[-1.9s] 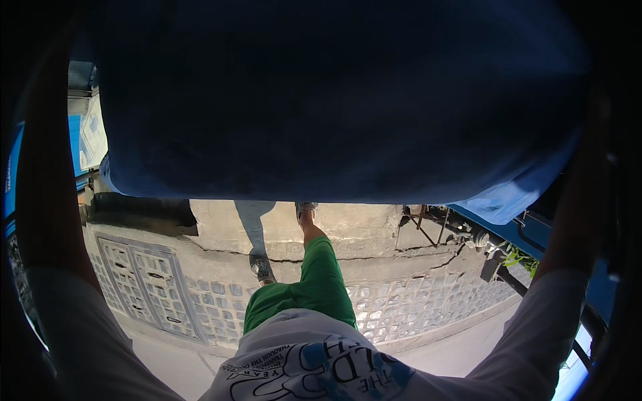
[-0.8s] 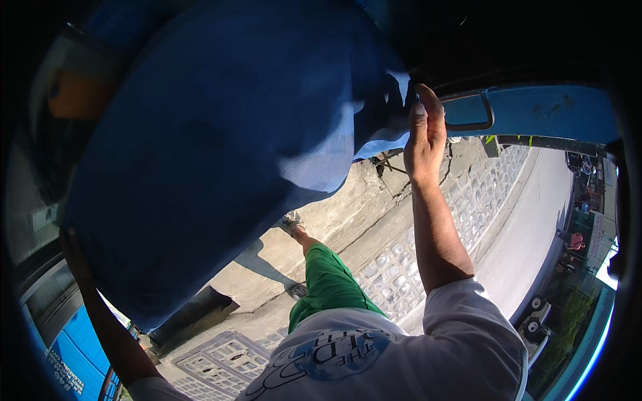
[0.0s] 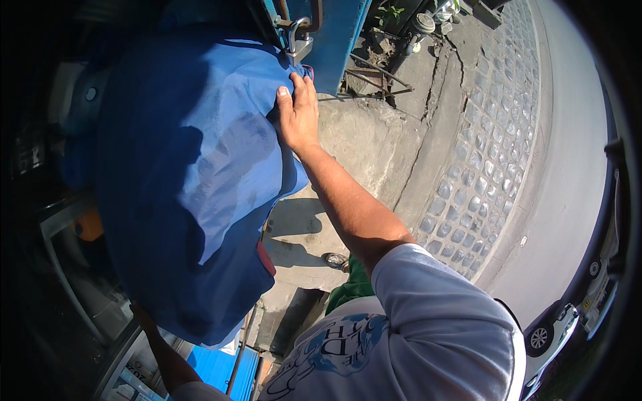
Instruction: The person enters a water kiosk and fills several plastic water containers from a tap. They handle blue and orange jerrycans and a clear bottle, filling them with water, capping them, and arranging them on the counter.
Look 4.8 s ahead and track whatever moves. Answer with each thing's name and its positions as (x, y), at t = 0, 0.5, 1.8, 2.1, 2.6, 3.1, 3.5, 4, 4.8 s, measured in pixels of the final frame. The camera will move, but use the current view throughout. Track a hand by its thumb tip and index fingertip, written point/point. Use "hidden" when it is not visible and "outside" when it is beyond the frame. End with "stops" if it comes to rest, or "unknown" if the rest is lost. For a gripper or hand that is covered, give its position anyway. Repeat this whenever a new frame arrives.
blue tarp cover: (201, 180) (222, 164) (217, 157) (218, 160) (217, 154) (212, 165) (208, 173) (211, 166) (209, 288)
left hand: (132, 292)/(127, 290) (238, 50)/(233, 24) (261, 50)/(260, 36) (266, 53)/(260, 43) (288, 40)/(265, 33) (274, 59)/(271, 40) (271, 60)/(265, 45) (271, 67)/(244, 39) (190, 309)/(157, 295)
right hand: (288, 87)/(299, 74) (307, 105)/(318, 99) (297, 82)/(306, 75) (289, 72)/(282, 72) (276, 62)/(269, 68) (311, 91)/(311, 89) (294, 97)/(287, 102) (298, 87)/(298, 92) (163, 181)/(162, 121)

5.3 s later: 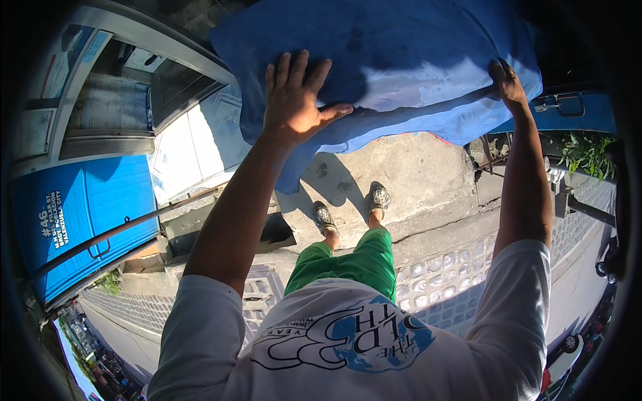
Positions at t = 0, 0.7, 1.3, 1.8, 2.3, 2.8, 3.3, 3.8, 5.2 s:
blue tarp cover: (386, 70) (287, 88) (281, 73) (291, 72) stops
aluminium-framed sliding window: hidden (208, 25) (208, 25) (208, 25) (208, 25) (205, 31) (140, 86) (124, 105) (124, 105)
left hand: (347, 110)/(327, 65) (288, 289)/(279, 274) (173, 266)/(165, 266) (97, 255)/(100, 252) (99, 255)/(99, 249) (100, 255)/(98, 250) (102, 240)/(99, 228) (102, 250)/(104, 222) (149, 163)/(153, 155)
right hand: (494, 66)/(496, 58) (313, 33)/(319, 1) (307, 56)/(317, 24) (170, 84)/(173, 72) (174, 133)/(179, 119) (174, 28)/(194, 9) (122, 99)/(137, 77) (121, 203)/(124, 200) (130, 213)/(132, 204)

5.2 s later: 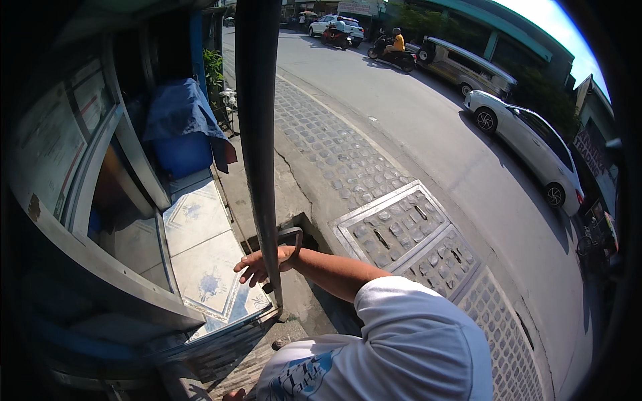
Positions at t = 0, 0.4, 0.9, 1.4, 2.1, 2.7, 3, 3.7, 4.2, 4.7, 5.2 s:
left hand: (237, 378)/(228, 377) (214, 386)/(213, 384) outside outside (236, 348)/(225, 333) (346, 297)/(342, 287) (351, 301)/(349, 292) (334, 316)/(331, 307) (296, 341)/(292, 333) (271, 345)/(266, 339) (220, 398)/outside
right hand: (245, 261)/(238, 272) (254, 251)/(245, 261) (283, 229)/(276, 239) (295, 232)/(290, 235) (264, 259)/(259, 265) (407, 371)/(409, 375) (391, 360)/(393, 359) (395, 384)/(396, 381) (357, 393)/(358, 390) (361, 387)/(362, 385) (363, 363)/(363, 361)

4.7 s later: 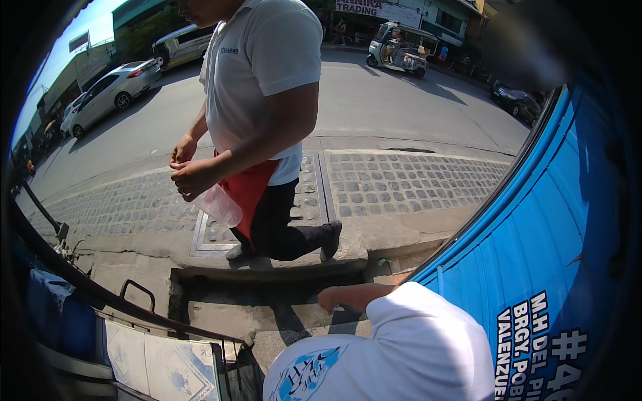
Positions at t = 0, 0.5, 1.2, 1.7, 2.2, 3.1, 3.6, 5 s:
left hand: (246, 364)/(241, 364) outside outside outside outside outside outside unknown
right hand: (333, 313)/(332, 311) (308, 300)/(308, 298) (254, 367)/(249, 363) outside unknown

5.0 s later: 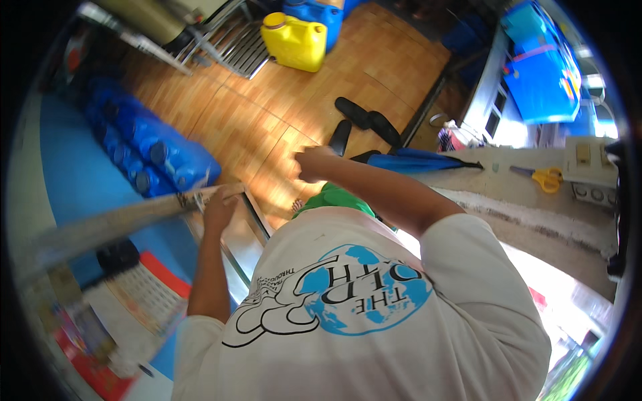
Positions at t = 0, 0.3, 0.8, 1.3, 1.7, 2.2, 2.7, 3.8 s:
aluminium-framed sliding window: hidden hidden (569, 221) (569, 221) (569, 221) (569, 221) (569, 221) (562, 232)
glass door with metal bar: (171, 261) (141, 244) (182, 287) (265, 346) (317, 344) (426, 322) (426, 322) hidden
uncapped blue jerrycan: (542, 85) (542, 85) (542, 85) (542, 85) (542, 85) (542, 85) (542, 85) (521, 86)
left hand: (236, 199)/(224, 188) (188, 217)/(175, 208) (260, 106)/(255, 102) (355, 35)/(348, 37) (370, 38)/(366, 37) (313, 37)/(308, 33) (500, 44)/(504, 44) (539, 139)/(546, 134)
right hand: (299, 179)/(299, 161) (374, 212)/(379, 207) (355, 237)/(356, 238) (297, 178)/(300, 193) (336, 179)/(336, 194) (364, 154)/(363, 160) (485, 119)/(479, 129) (549, 295)/(542, 308)

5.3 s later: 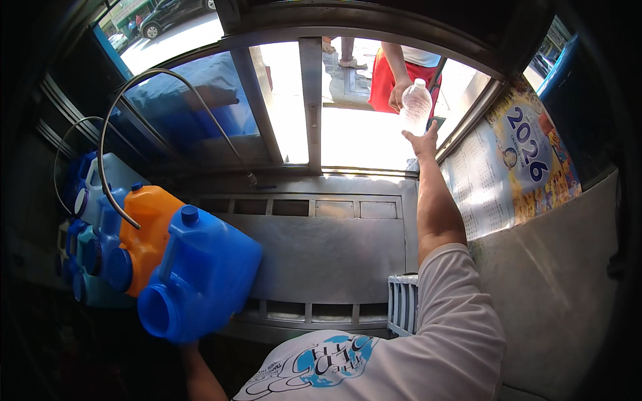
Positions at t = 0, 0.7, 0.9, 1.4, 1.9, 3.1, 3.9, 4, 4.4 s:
uncapped blue jerrycan: (201, 276) (283, 195) (347, 176) (404, 178) (402, 188) (385, 194) stops
clear plastic bottle: (416, 108) (444, 138) (439, 181) (442, 231) (386, 262) (198, 294) (199, 262) (198, 260) (193, 253)
small white bottle cap: (419, 82) (453, 91) (447, 128) (480, 186) (423, 234) (228, 252) (241, 268) stops
left hand: (157, 317)/(167, 306) (217, 219)/(233, 217) (279, 187)/(293, 193) (361, 183)/(361, 190) (356, 227)/(364, 207) (203, 309)/(197, 267) (217, 286)/(183, 246) (217, 285)/(182, 245) (215, 276)/(176, 240)
right hand: (402, 133)/(436, 121) (432, 133)/(459, 116) (435, 179)/(458, 153) (445, 225)/(468, 213) (375, 281)/(413, 248) (246, 260)/(239, 243) (273, 192)/(290, 188) (272, 189)/(289, 186) (273, 177)/(283, 178)

